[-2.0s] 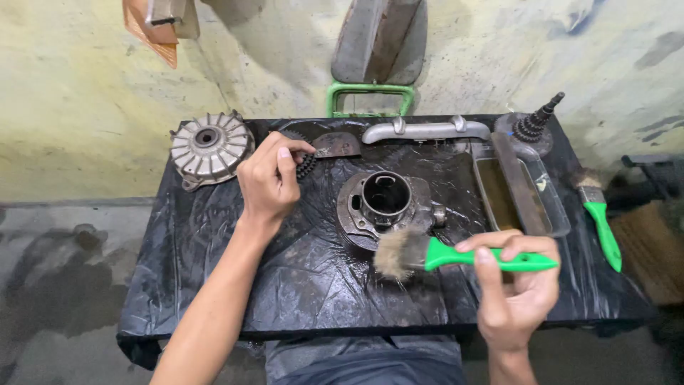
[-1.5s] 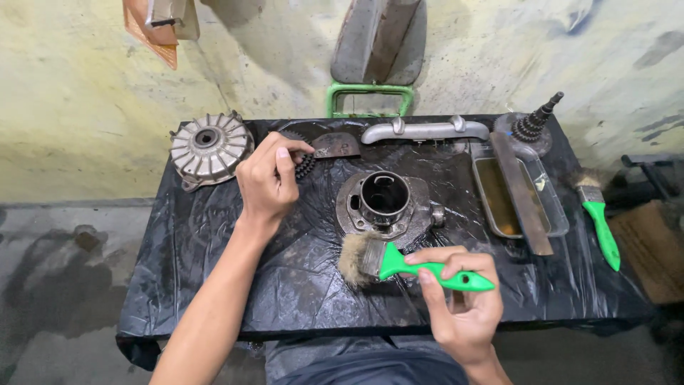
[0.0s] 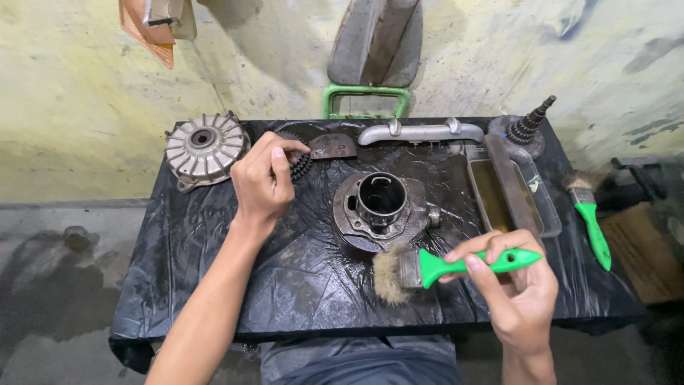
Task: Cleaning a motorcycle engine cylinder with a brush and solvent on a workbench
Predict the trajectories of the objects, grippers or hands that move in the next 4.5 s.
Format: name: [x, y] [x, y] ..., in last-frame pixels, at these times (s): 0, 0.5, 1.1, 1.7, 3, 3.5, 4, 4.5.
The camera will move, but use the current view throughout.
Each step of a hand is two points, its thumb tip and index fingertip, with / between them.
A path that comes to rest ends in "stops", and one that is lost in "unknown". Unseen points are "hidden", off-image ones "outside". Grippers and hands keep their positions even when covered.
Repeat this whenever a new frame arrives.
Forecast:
right hand: [472, 258]/[488, 263] [492, 252]/[511, 252] [496, 252]/[515, 259] [483, 245]/[501, 247] [495, 222]/[522, 234] [445, 182]/[460, 189] [467, 272]/[482, 295] [404, 286]/[423, 298]

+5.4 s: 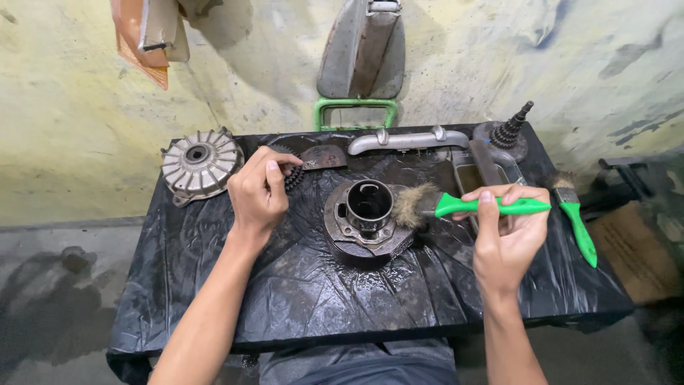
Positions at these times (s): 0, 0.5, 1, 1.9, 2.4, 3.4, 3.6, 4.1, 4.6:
right hand: [489, 189]/[506, 203] [430, 162]/[444, 169] [345, 203]/[343, 196] [424, 245]/[407, 241] [357, 224]/[360, 211] [363, 218]/[367, 206] [373, 223]/[379, 212] [493, 214]/[499, 201] [491, 187]/[506, 182]

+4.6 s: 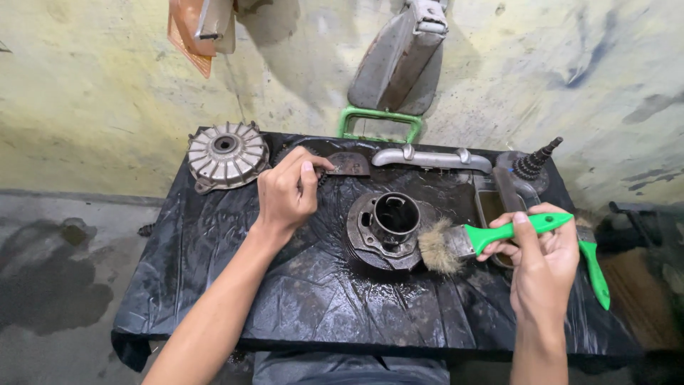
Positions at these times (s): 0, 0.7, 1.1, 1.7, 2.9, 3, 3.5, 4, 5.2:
left hand: [306, 161]/[328, 167] [314, 161]/[337, 169] [315, 161]/[337, 170] [319, 163]/[342, 173] [320, 165]/[333, 175] [327, 173]/[335, 180] stops
right hand: [519, 216]/[534, 214] [489, 147]/[501, 133] [489, 153]/[496, 140] [477, 155]/[479, 148] [492, 200]/[495, 187] [496, 213]/[498, 200] [510, 241]/[522, 230] [503, 257]/[521, 250] [491, 263]/[507, 256]

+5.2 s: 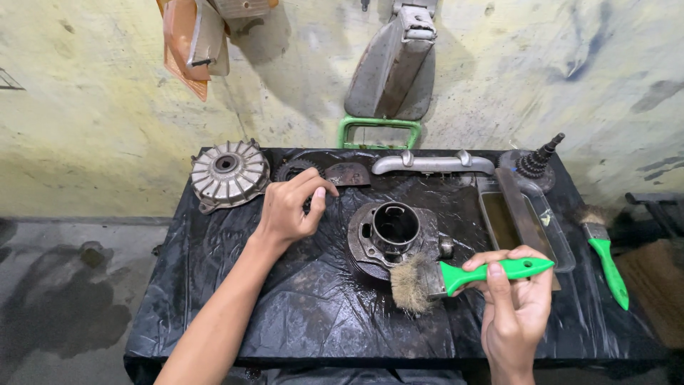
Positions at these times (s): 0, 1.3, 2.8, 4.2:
right hand: [495, 268]/[511, 259] [503, 266]/[520, 259] [541, 255]/[566, 255] [528, 263]/[552, 258]

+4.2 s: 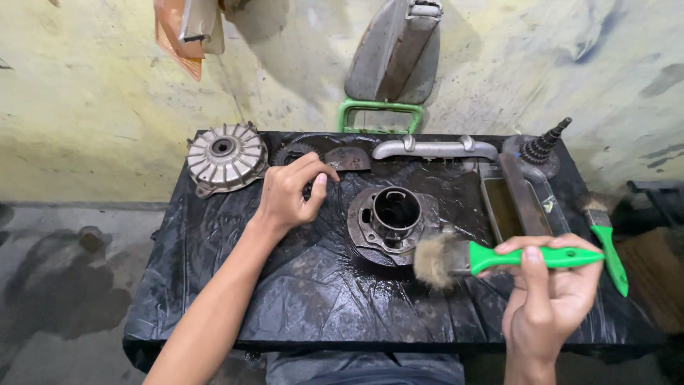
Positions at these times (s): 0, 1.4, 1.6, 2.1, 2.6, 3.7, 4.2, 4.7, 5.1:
right hand: [531, 251]/[557, 246] [520, 249]/[543, 241] [521, 239]/[547, 236] [536, 244]/[567, 251] [522, 248]/[550, 250] [527, 267]/[556, 280] [465, 282]/[498, 291] [536, 259]/[567, 273] [522, 254]/[551, 265]

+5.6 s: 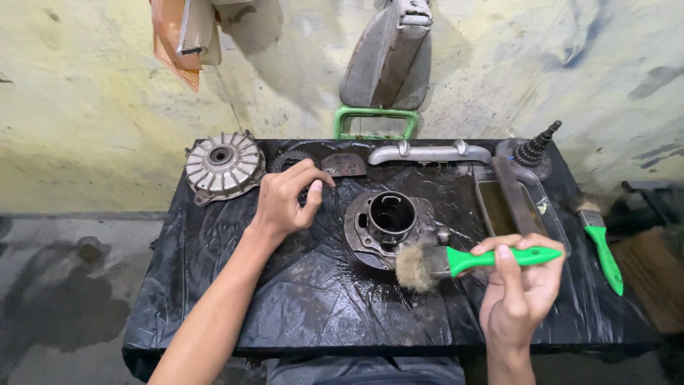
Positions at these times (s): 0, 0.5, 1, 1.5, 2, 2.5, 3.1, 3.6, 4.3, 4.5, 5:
left hand: [318, 182]/[329, 186] [320, 182]/[331, 186] [320, 182]/[331, 187] [320, 181]/[331, 186] [324, 181]/[336, 186] [309, 166]/[325, 169] stops
right hand: [501, 250]/[524, 247] [468, 275]/[495, 279] [510, 253]/[537, 260] [512, 241]/[536, 236] [465, 143]/[479, 126] [343, 177]/[337, 161] [431, 236]/[433, 225] [485, 233]/[496, 218] [478, 145]/[488, 123] [402, 148]/[407, 125] [381, 238]/[373, 223]

